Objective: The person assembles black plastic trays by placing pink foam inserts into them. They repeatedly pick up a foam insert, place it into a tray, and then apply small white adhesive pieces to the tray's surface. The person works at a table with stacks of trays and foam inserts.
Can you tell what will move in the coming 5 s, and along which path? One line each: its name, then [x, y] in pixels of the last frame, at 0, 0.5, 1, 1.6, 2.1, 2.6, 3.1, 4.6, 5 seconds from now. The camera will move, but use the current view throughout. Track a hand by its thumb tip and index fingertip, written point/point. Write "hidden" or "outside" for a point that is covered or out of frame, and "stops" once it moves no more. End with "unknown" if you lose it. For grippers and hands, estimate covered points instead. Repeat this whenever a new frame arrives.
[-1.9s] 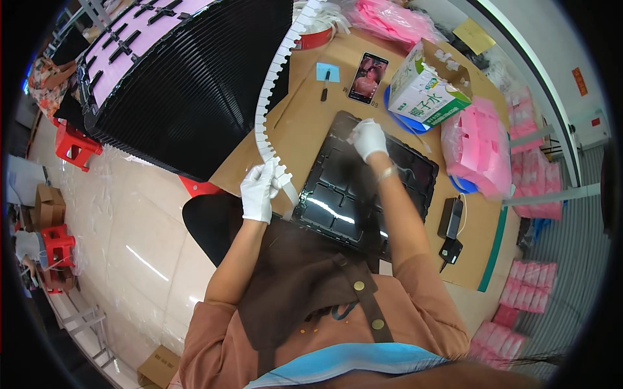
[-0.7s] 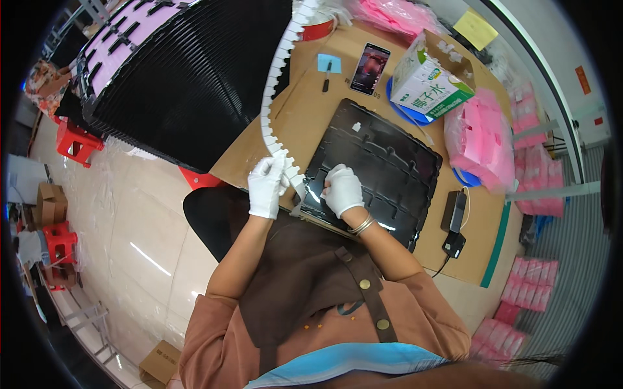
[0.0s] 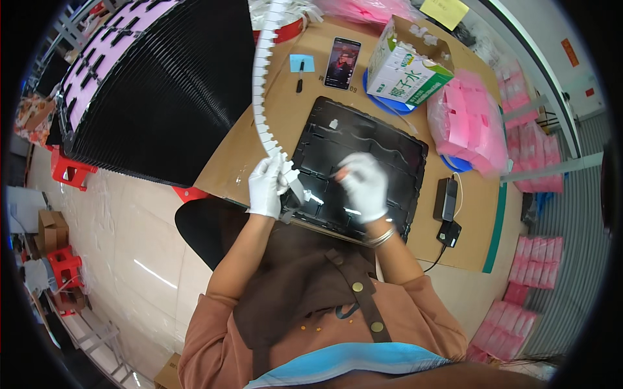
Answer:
small white adhesive tab: hidden [404, 153] [416, 158] stops
small white adhesive tab: hidden hidden [307, 177] [395, 225] [396, 225] [396, 226] [400, 240] hidden hidden
left hand: [279, 154]/[284, 162] [294, 160]/[300, 166] [297, 165]/[303, 169] [273, 180]/[258, 162] [291, 204]/[280, 186] stops
right hand: [345, 174]/[349, 171] [400, 153]/[406, 146] [311, 182]/[312, 181] [401, 220]/[399, 220] [399, 221]/[402, 222] [400, 223]/[403, 223] [400, 238]/[404, 237] [416, 157]/[417, 156] [418, 153]/[416, 155]

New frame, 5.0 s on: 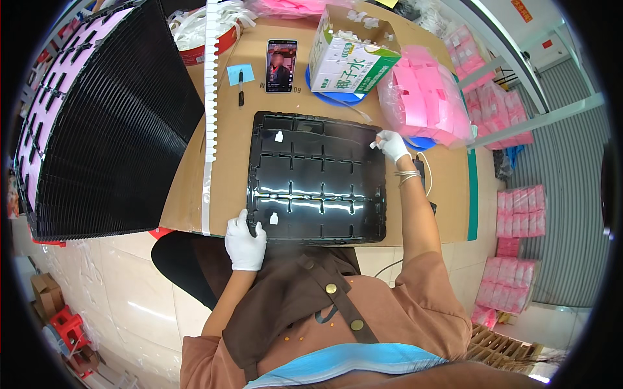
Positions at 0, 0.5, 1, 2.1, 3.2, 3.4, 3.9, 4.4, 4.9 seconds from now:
small white adhesive tab: [274, 219] [274, 219] [274, 219] [274, 219] [274, 221] [274, 222] [272, 233] hidden hidden
right hand: [376, 140]/[374, 143] [369, 142]/[367, 143] [391, 91]/[389, 91] [286, 135]/[286, 133] [286, 213]/[283, 212] [283, 214]/[281, 214] [277, 217]/[279, 216] [402, 39]/[403, 36] [410, 106]/[414, 107]

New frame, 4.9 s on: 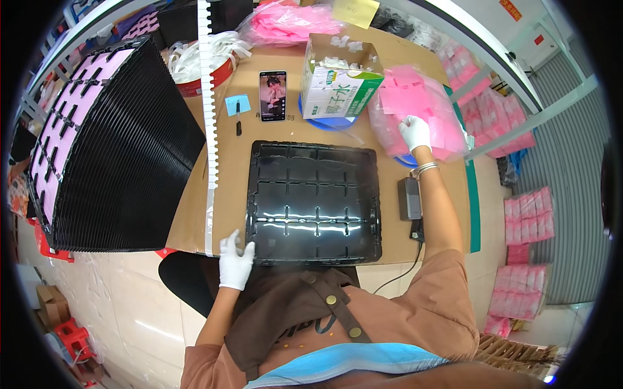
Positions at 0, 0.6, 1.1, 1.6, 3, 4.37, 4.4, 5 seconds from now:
long white strip of adhesive tabs: [211, 138] [211, 138] [211, 138] [211, 138] [211, 138] [211, 138] [211, 138] [215, 117]
black plastic tray: [313, 202] [313, 202] [313, 202] [313, 202] [313, 202] [320, 205] [318, 201] [62, 130]
pink slotted foam insert: [411, 102] [409, 103] [380, 127] [304, 183] [316, 202] [322, 205] [320, 202] [56, 132]
left hand: [251, 246]/[235, 231] [287, 217]/[286, 207] [344, 168]/[364, 174] [268, 198]/[268, 201] [277, 197]/[266, 179] [258, 246]/[247, 237] [254, 249]/[243, 239] [32, 222]/[32, 215]
right hand: [400, 124]/[404, 125] [422, 114]/[418, 114] [360, 185]/[359, 183] [352, 198]/[361, 190] [371, 182]/[371, 177] [391, 212]/[390, 216] [394, 210]/[390, 214] [219, 168]/[224, 162]

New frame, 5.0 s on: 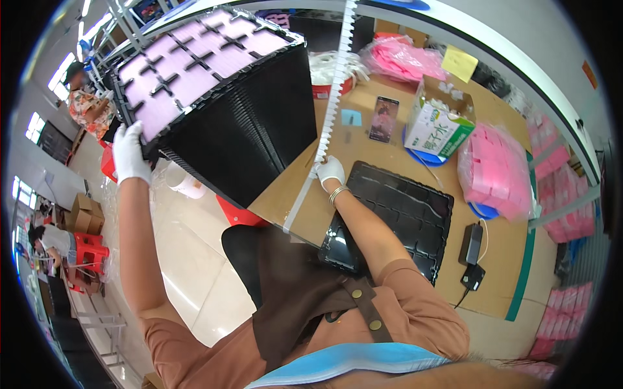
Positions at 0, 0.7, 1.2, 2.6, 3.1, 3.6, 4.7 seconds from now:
long white strip of adhesive tabs: [329, 122] [335, 133] [325, 138] [316, 144] [313, 147] [307, 143] [298, 142]
black plastic tray: [204, 70] [220, 66] [220, 79] stops
pink slotted foam insert: [202, 68] [219, 64] [219, 77] stops
small white adhesive tab: hidden hidden [337, 204] [367, 177] [367, 177] [370, 178] hidden
small white adhesive tab: hidden hidden hidden [342, 203] [396, 195] hidden [391, 187]
left hand: [137, 122]/[137, 119] [149, 116]/[139, 106] [331, 186]/[331, 194] [336, 191]/[336, 198] [330, 191]/[331, 197] [321, 192]/[324, 198] [314, 182]/[317, 190]
right hand: [320, 165]/[325, 162] [323, 186]/[324, 188] [344, 200]/[343, 203] [345, 207]/[347, 204] [397, 192]/[399, 188] [375, 178]/[376, 177] [328, 204]/[330, 205]

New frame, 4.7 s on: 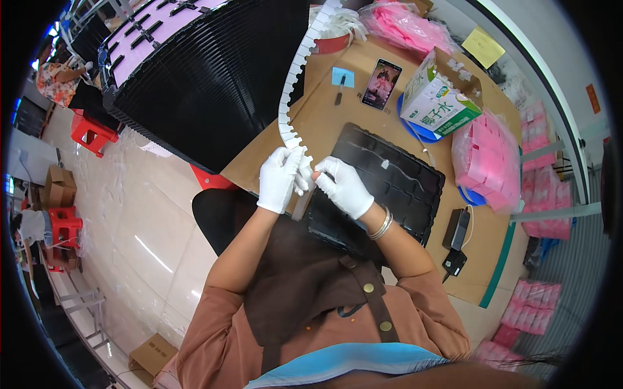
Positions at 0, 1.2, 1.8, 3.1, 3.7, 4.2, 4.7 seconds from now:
long white strip of adhesive tabs: [285, 102] [283, 110] [321, 105] [341, 105] [312, 99] [333, 110] [321, 117]
small white adhesive tab: hidden hidden [333, 171] [393, 160] stops
small white adhesive tab: hidden hidden hidden [361, 170] [429, 183] stops
left hand: [300, 150]/[303, 159] [296, 155]/[298, 164] [328, 159]/[328, 166] [356, 151]/[354, 160] [332, 137]/[335, 147] [350, 154]/[350, 161] [334, 133]/[337, 136]
right hand: [314, 176]/[316, 176] [361, 141]/[371, 137] [334, 172]/[334, 173] [360, 175]/[361, 173] [429, 183]/[430, 183] [371, 172]/[372, 166] [364, 184]/[369, 182]

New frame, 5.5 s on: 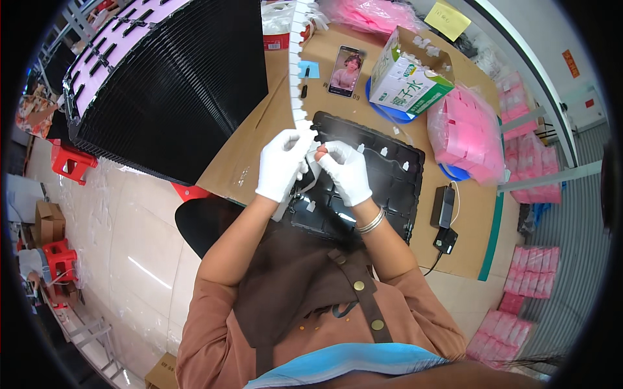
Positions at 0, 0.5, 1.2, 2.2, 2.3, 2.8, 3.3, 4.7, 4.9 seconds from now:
long white strip of adhesive tabs: [297, 105] [288, 115] [315, 109] [314, 105] [310, 107] [259, 100] [256, 100] [281, 121] [281, 121]
small white adhesive tab: [314, 150] [340, 214] [349, 210] stops
small white adhesive tab: hidden hidden [327, 152] hidden hidden [371, 222] [371, 222] [375, 224] [375, 227]
small white adhesive tab: hidden hidden hidden [335, 140] [336, 141] [397, 229] [394, 236] hidden hidden
left hand: [307, 136]/[310, 142] [301, 131]/[301, 141] [328, 138]/[327, 141] [333, 133]/[331, 142] [326, 133]/[327, 140] [276, 112]/[279, 117] [272, 116]/[274, 122] [305, 218]/[310, 212] [305, 218]/[309, 212]
right hand: [316, 158]/[317, 155] [343, 211]/[344, 209] [330, 156]/[333, 153] [335, 147]/[337, 142] [336, 147]/[339, 144] [403, 223]/[402, 222] [397, 230]/[399, 230] [380, 221]/[379, 220] [381, 223]/[379, 224]

